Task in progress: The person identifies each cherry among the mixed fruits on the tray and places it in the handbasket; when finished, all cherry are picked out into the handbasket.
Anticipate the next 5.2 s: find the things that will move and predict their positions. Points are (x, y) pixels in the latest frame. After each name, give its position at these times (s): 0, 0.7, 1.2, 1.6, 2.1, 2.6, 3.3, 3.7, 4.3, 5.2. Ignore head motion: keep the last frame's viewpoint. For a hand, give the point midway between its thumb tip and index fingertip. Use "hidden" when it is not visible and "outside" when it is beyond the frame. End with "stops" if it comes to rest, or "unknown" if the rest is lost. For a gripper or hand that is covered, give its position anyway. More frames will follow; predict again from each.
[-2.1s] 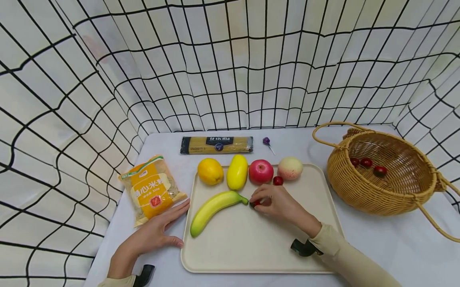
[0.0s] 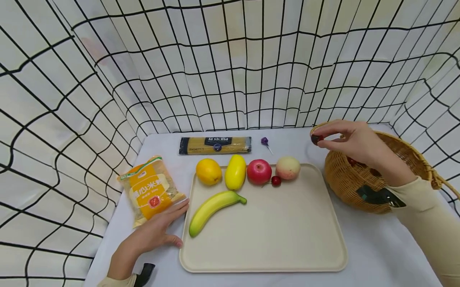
dark red cherry: (316, 139) (355, 123) (356, 149) hidden hidden hidden hidden hidden (358, 173) (358, 173)
pale peach: (287, 168) (287, 168) (287, 168) (287, 168) (287, 168) (287, 168) (287, 168) (287, 168) (287, 168) (299, 169)
right hand: (307, 140) (347, 125) (348, 148) (342, 167) (345, 173) (342, 169) (335, 147) (292, 156) (264, 184) (261, 186)

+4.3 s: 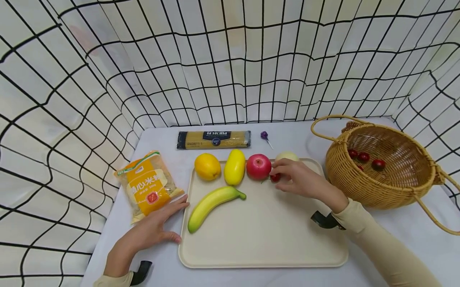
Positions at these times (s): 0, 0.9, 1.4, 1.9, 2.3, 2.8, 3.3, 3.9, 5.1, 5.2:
red cherry: (275, 177) (274, 180) (275, 179) (276, 180) (280, 172) (299, 153) (332, 136) (372, 134) hidden hidden
pale peach: (287, 160) (299, 164) (301, 165) (299, 166) (298, 167) stops
right hand: (264, 180) (260, 182) (261, 182) (261, 183) (266, 176) (283, 157) (316, 141) (356, 137) (347, 173) (347, 173)

